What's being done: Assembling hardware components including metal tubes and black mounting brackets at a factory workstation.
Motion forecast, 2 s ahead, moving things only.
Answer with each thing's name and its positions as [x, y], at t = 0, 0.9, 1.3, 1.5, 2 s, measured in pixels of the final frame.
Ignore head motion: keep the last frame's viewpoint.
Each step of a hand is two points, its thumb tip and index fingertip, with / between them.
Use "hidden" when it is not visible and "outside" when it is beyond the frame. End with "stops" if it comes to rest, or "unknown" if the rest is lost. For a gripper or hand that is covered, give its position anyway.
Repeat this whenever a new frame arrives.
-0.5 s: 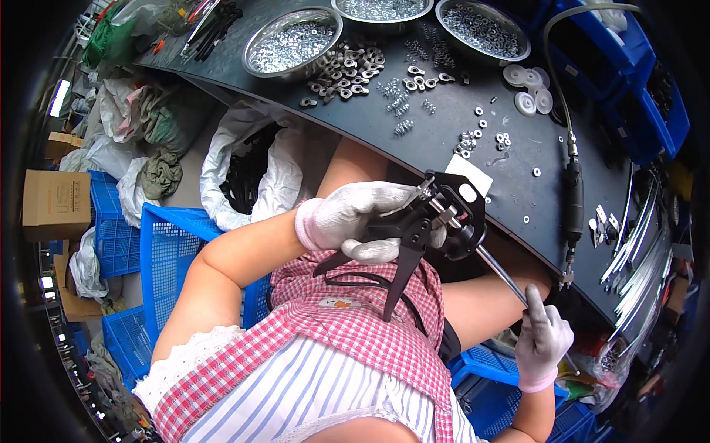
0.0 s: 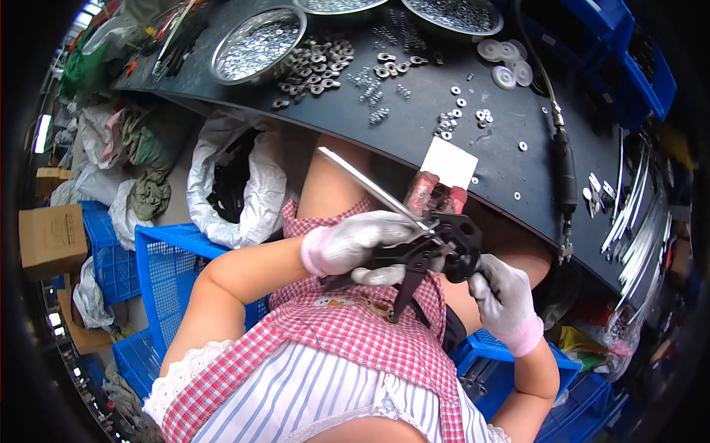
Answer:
black caulking gun with steel rod: [435, 246] [429, 237] [581, 359] [580, 387] [441, 239]
left hand: [418, 224]/[436, 259] [400, 225]/[431, 244] [555, 347]/[568, 364] [524, 391]/[554, 379] [420, 235]/[447, 247]
right hand: [473, 279]/[466, 267] [465, 263]/[454, 251] [568, 335]/[611, 323] [615, 376]/[644, 366] [470, 204]/[484, 239]

